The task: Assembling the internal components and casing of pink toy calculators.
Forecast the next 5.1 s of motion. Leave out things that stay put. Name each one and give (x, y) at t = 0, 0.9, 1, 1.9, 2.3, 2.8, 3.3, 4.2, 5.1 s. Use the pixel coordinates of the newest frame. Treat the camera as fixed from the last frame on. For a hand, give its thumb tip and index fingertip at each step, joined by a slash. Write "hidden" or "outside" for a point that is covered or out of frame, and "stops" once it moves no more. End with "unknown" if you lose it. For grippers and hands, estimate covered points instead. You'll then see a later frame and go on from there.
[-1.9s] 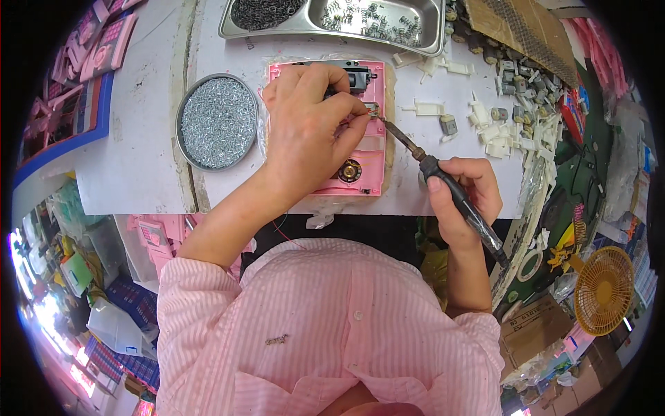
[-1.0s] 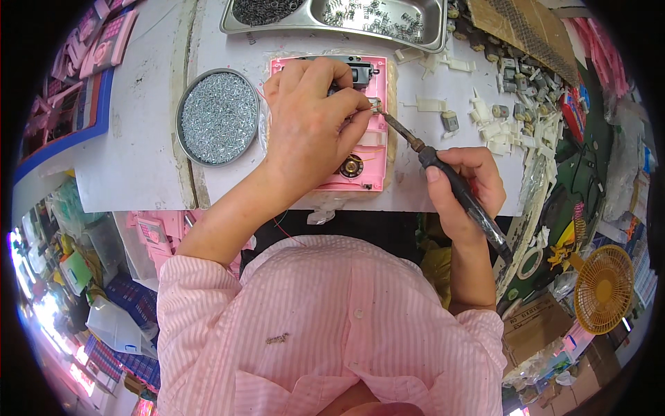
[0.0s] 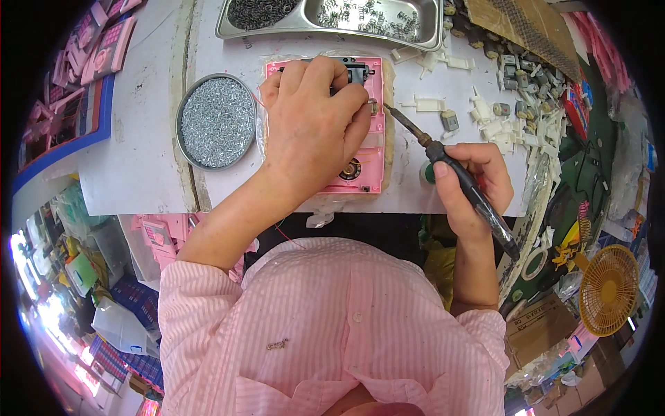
black-handled soldering iron: (454, 175) (449, 176) (453, 177) (483, 172) (403, 92) (434, 117) (428, 157) (424, 157) (419, 144)
left hand: (360, 110)/(360, 102) (364, 108)/(362, 102) (364, 108)/(362, 101) (287, 123)/(283, 109) (336, 114)/(332, 109) (324, 104)/(316, 97) (320, 101)/(314, 98) (318, 95)/(307, 94) (323, 97)/(311, 96)
right hand: (435, 165)/(449, 150) (426, 166)/(442, 151) (431, 167)/(448, 152) (466, 164)/(489, 145) (364, 115)/(387, 57) (391, 130)/(424, 82) (402, 156)/(419, 129) (400, 154)/(399, 138) (394, 143)/(393, 122)

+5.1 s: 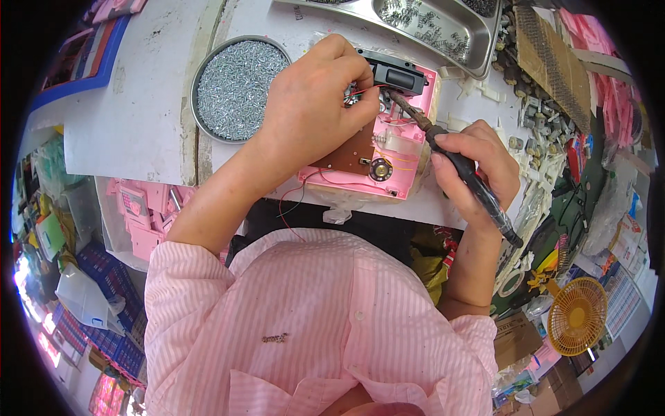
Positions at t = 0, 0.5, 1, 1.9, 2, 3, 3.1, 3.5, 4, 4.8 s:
black-handled soldering iron: (458, 163) (464, 166) (480, 187) (494, 211) (492, 208) (460, 230) (460, 229) (465, 233) (472, 233) (459, 235)
left hand: (374, 93)/(360, 88) (370, 89)/(361, 84) (372, 91)/(359, 87) (383, 159)/(386, 151) (382, 158)/(385, 150) (386, 162)/(388, 154) (388, 162)/(386, 157) (388, 163)/(386, 158) (363, 164)/(382, 158) (367, 171)/(384, 161)
right hand: (433, 156)/(442, 138) (441, 162)/(454, 143) (460, 184)/(476, 166) (479, 208)/(497, 191) (474, 204)/(492, 187) (441, 227)/(451, 211) (440, 226)/(449, 210) (447, 231)/(458, 216) (455, 235)/(468, 215) (439, 233)/(448, 216)

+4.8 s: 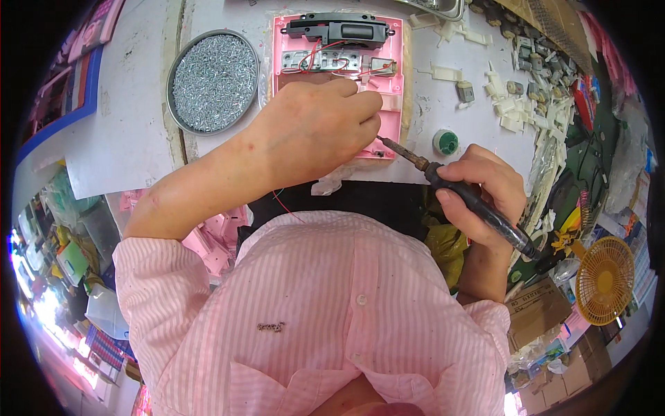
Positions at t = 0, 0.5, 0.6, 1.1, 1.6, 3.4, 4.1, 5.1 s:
black-handled soldering iron: (460, 191) (455, 190) (459, 192) (575, 292) (578, 239) (589, 247) stops
left hand: (350, 137)/(366, 122) (352, 139)/(368, 123) (351, 138)/(368, 122) (338, 131)/(355, 117) (342, 120)/(358, 106) (337, 76)/(350, 54) (312, 145)/(365, 92) (368, 103)/(392, 16)
right hand: (438, 192)/(445, 171) (431, 187)/(439, 171) (437, 193)/(445, 170) (585, 278)/(585, 278) (584, 245)/(582, 239) (380, 91)/(388, 84) unknown

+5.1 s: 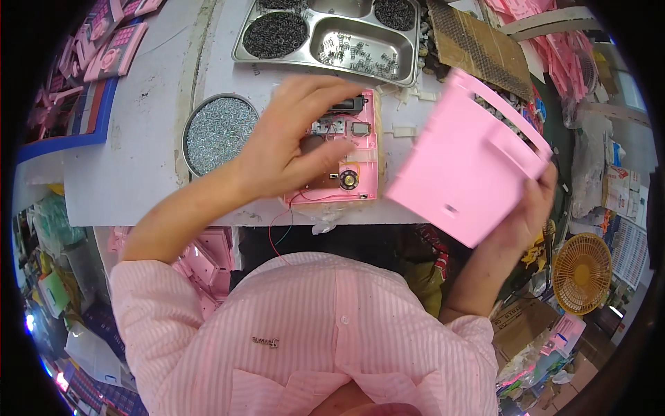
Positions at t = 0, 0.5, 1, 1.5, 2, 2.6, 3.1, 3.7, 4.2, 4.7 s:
pink calculator back cover: (470, 158) (343, 138) (327, 143) stops
gray electric screwdriver: outside outside outside outside outside (483, 176) (483, 165) (485, 221) (513, 230) (511, 170)
left hand: (346, 160)/(361, 94) (319, 154)/(291, 91) (292, 167)/(277, 130) (233, 134)/(226, 119) (231, 126)/(225, 126) (313, 182)/(312, 176) (253, 137)/(245, 129) (261, 139)/(250, 142) (357, 215)/(362, 201) (344, 166)/(330, 172)
right hand: (521, 175)/(530, 166) (387, 172)/(404, 133) (362, 170)/(361, 131) (395, 100)/(393, 74) outside (368, 185)/(368, 92) (369, 175)/(384, 112) (400, 208)/(418, 185) (472, 257)/(483, 190) (445, 149)/(456, 117)

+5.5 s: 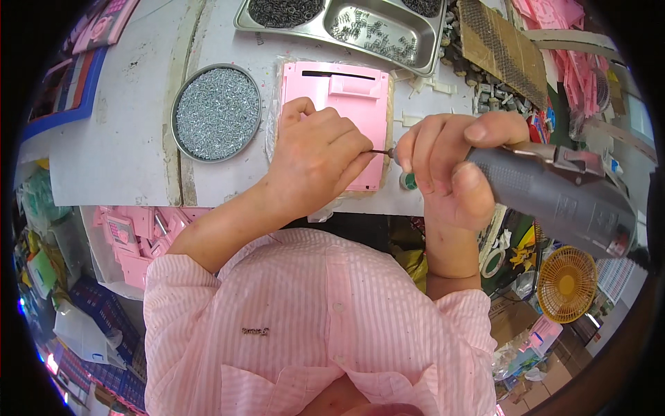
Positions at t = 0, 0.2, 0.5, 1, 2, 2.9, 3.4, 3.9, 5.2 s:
gray electric screwdriver: (525, 187) (531, 109) (495, 68) (509, 100) (312, 84) (334, 43) (382, 1) (379, 3) (371, 63)
left hand: (365, 155)/(363, 147) (284, 88)/(276, 81) (240, 115)/(235, 112) (221, 101)/(216, 106) (293, 143)/(289, 136) (289, 134)/(277, 136) (258, 131)/(244, 142) (270, 127)/(259, 124) (246, 118)/(239, 107)
right hand: (465, 172)/(476, 121) (464, 71)/(477, 45) (413, 49)/(427, 35) (431, 91)/(441, 28) (318, 134)/(308, 10) (348, 85)/outside (296, 10)/outside (272, 28)/(280, 5) (261, 84)/(271, 53)

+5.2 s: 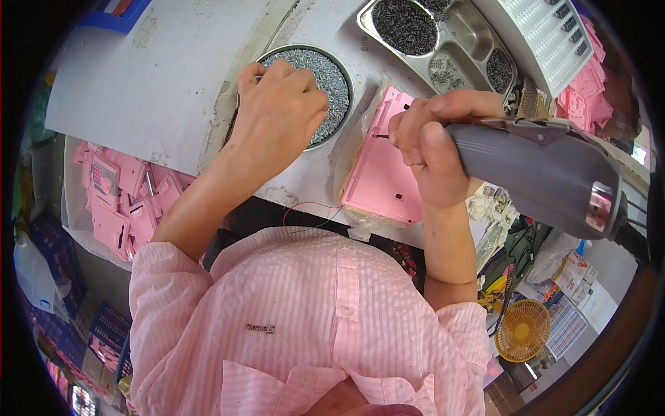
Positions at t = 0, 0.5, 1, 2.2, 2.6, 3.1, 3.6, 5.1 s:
pink calculator back cover: (387, 161) (387, 161) (387, 161) (387, 161) (416, 135) (117, 173) hidden hidden
gray electric screwdriver: (514, 166) (515, 151) (524, 233) (460, 261) (478, 230) (568, 242) (568, 212) hidden
left hand: (321, 113)/(320, 99) (357, 142)/(352, 136) (388, 171)/(378, 174) (311, 151)/(319, 125) (449, 134)/(454, 112) (93, 180)/(95, 180) (127, 163)/(126, 158) (360, 213)/(373, 205)
right hand: (420, 119)/(438, 96) (432, 121)/(449, 95) (505, 217)/(527, 192) (391, 221)/(398, 201) (563, 252)/(568, 234) (545, 231)/(545, 217) (531, 199)/(567, 171) (439, 164)/(442, 177)

